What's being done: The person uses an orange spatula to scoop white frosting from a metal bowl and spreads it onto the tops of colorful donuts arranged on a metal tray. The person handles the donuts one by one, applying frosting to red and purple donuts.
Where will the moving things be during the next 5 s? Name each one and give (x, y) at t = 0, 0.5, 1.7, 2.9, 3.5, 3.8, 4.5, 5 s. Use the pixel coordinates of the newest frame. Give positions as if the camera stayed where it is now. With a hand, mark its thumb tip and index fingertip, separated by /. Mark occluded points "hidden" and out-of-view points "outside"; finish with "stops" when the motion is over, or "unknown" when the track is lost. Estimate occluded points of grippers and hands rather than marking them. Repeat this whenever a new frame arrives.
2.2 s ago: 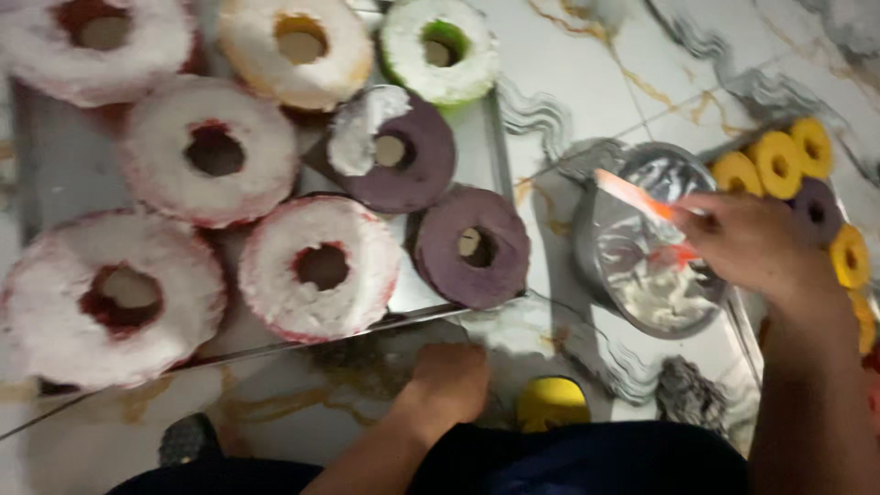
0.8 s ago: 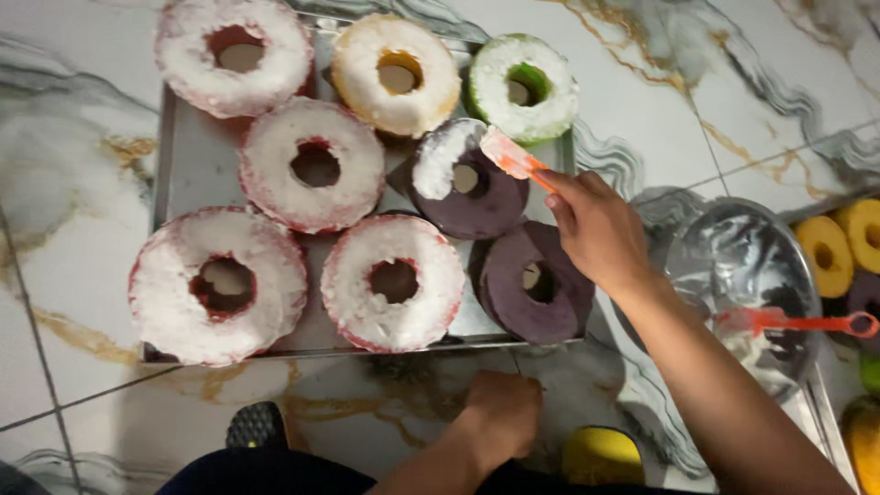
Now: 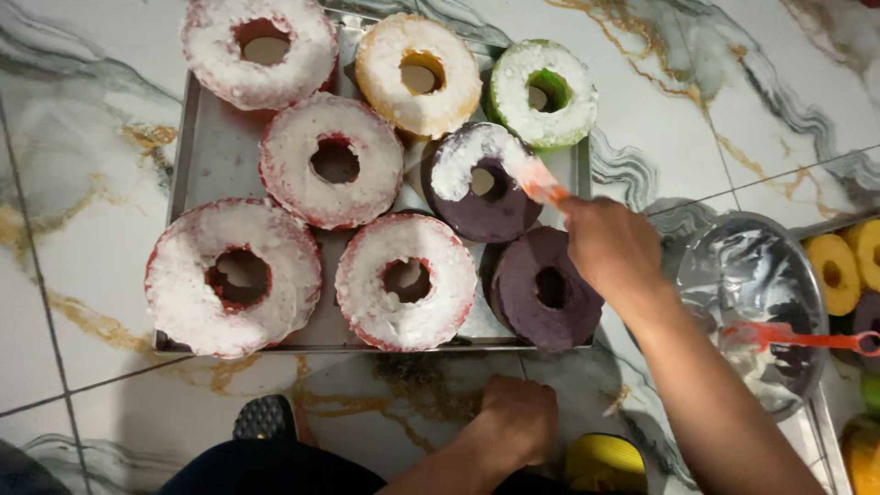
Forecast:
orange spatula with frosted blade: (555, 195) (563, 207) (734, 306) (545, 234) (512, 217) (579, 184) (755, 343) (725, 358)
metal bowl of frosting: (745, 313) (745, 313) (745, 313) (745, 313) (745, 313) (745, 313) (731, 298) (754, 299)
left hand: (527, 443)/(532, 426) (519, 443)/(522, 427) (534, 425)/(533, 419) (546, 433)/(549, 421) (543, 443)/(546, 432) (553, 443)/(550, 427) (533, 421)/(523, 403) (540, 427)/(524, 400)
right hand: (574, 223)/(560, 205) (584, 232)/(564, 211) (752, 321)/(733, 306) (597, 263)/(547, 240) (546, 240)/(517, 223) (607, 223)/(579, 201) (774, 372)/(772, 365) (740, 360)/(728, 357)

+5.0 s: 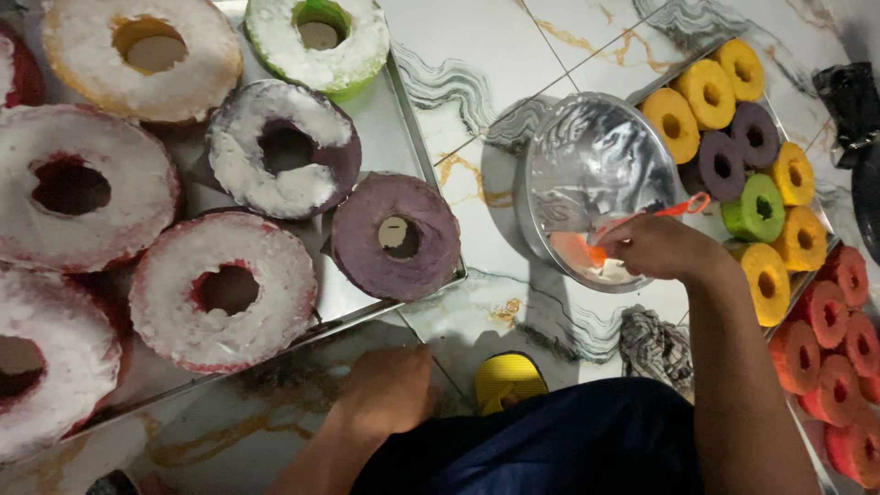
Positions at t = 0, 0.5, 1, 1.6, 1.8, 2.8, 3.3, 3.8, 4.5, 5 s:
orange spatula with frosted blade: (597, 253) (605, 210) (357, 194) (318, 250) (339, 198) (366, 160) (340, 195) (347, 111) (354, 214) (360, 180)
metal bowl of frosting: (601, 191) (584, 223) stops
left hand: (434, 391)/(416, 368) (465, 386)/(442, 373) outside outside outside outside outside outside outside outside
right hand: (608, 251)/(601, 250) (631, 222)/(612, 219) (372, 224)/(357, 194) (339, 281)/(322, 252) (366, 242)/(347, 209) (403, 182)/(393, 156) (374, 203)/(363, 192) (380, 134)/(363, 109) (372, 242)/(370, 219) (365, 202)/(375, 190)

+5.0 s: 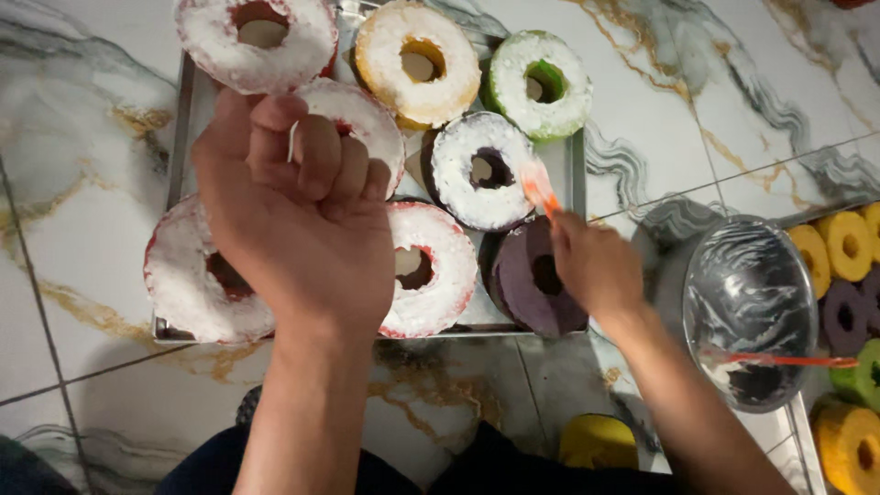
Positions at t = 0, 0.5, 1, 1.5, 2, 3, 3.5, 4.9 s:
orange spatula with frosted blade: (550, 205) (749, 274) (666, 330) (685, 309) (614, 239) (545, 286) (582, 309) (624, 259)
metal bowl of frosting: (745, 313) (745, 313) (746, 296) (756, 291) (753, 300) stops
left hand: (218, 108)/(291, 131) (245, 95)/(310, 136) (340, 134)/(324, 173) (317, 149)/(324, 163) (308, 92)/(346, 135) (272, 95)/(330, 130) (287, 103)/(346, 150) (301, 111)/(359, 151)
right hand: (551, 224)/(555, 217) (767, 300)/(758, 287) (684, 334)/(679, 338) (714, 316)/(689, 314) (623, 267)/(621, 251) (568, 310)/(557, 293) (616, 331)/(592, 310) (644, 278)/(631, 276)

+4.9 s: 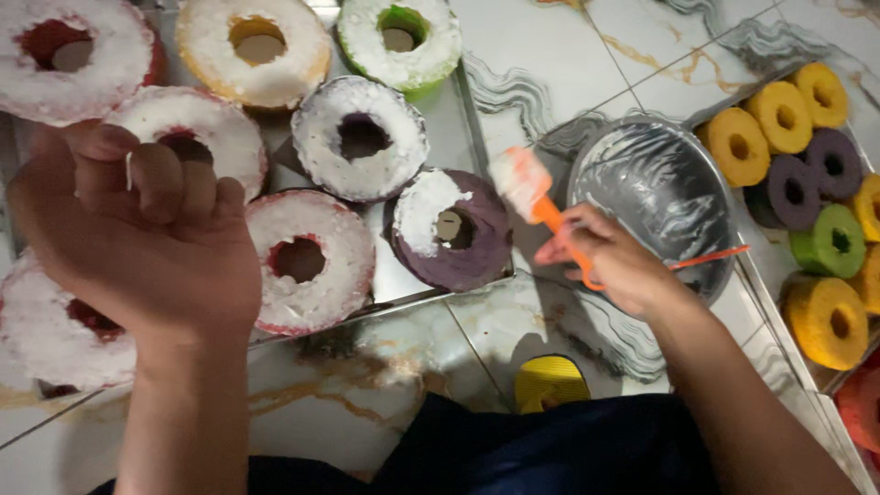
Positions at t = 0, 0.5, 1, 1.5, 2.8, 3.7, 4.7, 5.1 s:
orange spatula with frosted blade: (547, 213) (507, 237) (521, 275) (515, 280) (553, 215) (636, 191) (524, 295) (524, 260)
metal bowl of frosting: (652, 212) (652, 212) (652, 212) (652, 212) (652, 212) (677, 223) (638, 189) (638, 189)
left hand: (42, 166)/(136, 190) outside/(86, 187) outside/(82, 182) (27, 171)/(101, 177) (47, 166)/(120, 182) (97, 146)/(172, 174) (72, 150)/(144, 165) (70, 154)/(138, 171)
right hand: (570, 228)/(560, 229) (546, 270)/(527, 244) (571, 306)/(522, 281) (555, 305)/(520, 286) (592, 249)/(555, 217) (650, 199)/(645, 194) (551, 329)/(524, 295) (543, 299)/(523, 266)

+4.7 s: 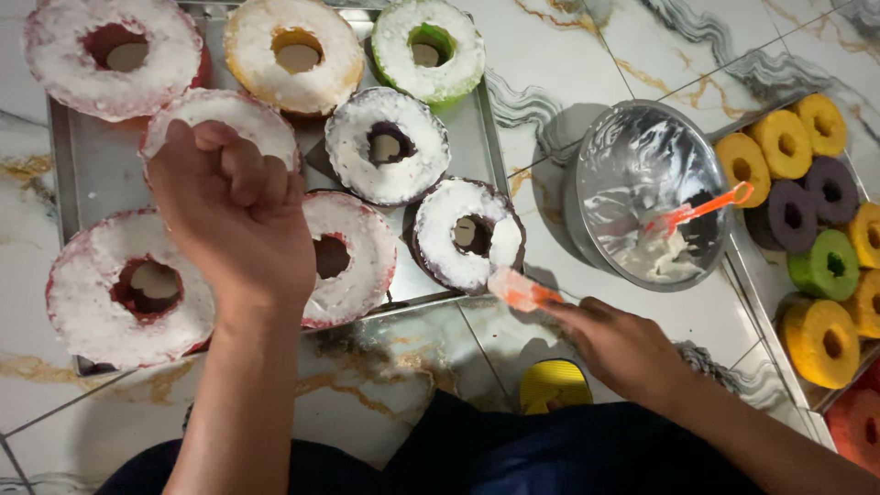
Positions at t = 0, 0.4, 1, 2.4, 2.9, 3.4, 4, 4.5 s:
orange spatula with frosted blade: (540, 297) (540, 264) (539, 295) (550, 276) (518, 214) (540, 319) (571, 262) (548, 254)
left hand: (166, 134)/(222, 152) (164, 138)/(216, 156) (164, 137)/(219, 159) (158, 145)/(212, 168) (149, 149)/(210, 165) (168, 146)/(215, 162) stops
right hand: (565, 330)/(540, 296) (558, 302)/(539, 270) (591, 327)/(539, 298) (599, 312)/(554, 288) (540, 248)/(533, 233) (566, 344)/(553, 326) (590, 302)/(575, 271) (565, 291)/(562, 281)

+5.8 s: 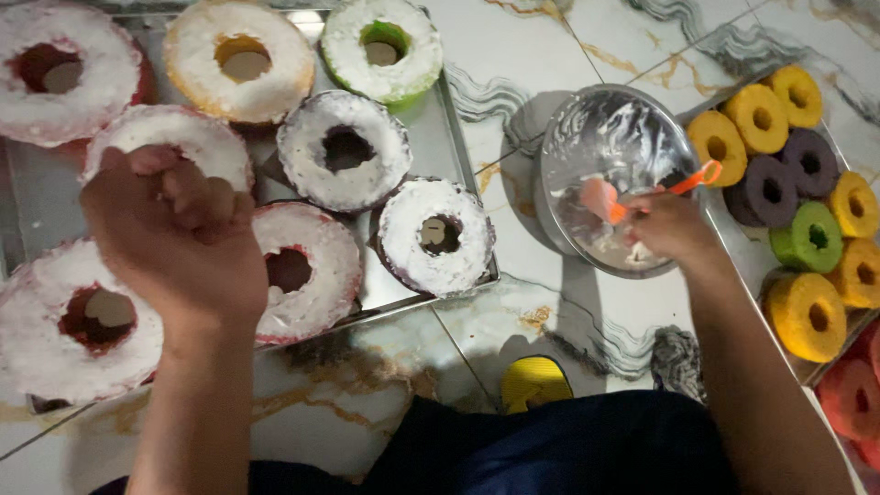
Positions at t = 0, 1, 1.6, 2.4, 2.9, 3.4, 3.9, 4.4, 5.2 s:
orange spatula with frosted blade: (615, 210) (555, 206) (553, 217) (532, 236) (515, 242) (509, 247) (503, 277) (457, 260) (448, 264)
metal bowl of frosting: (619, 180) (592, 184) (582, 188) (603, 150) stops
left hand: (108, 160)/(160, 186) (118, 161)/(174, 184) (126, 163)/(174, 186) (110, 171)/(171, 188) (108, 176)/(166, 190) (95, 176)/(162, 195) (102, 178)/(152, 189) (95, 181)/(148, 188) (64, 154)/(113, 170)
right hand: (626, 226)/(617, 207) (574, 208)/(561, 204) (577, 224)/(563, 217) (565, 261)/(549, 234) (552, 279)/(524, 247) (555, 281)/(516, 247) (559, 313)/(508, 284) (513, 289)/(477, 260) (503, 291)/(449, 276)

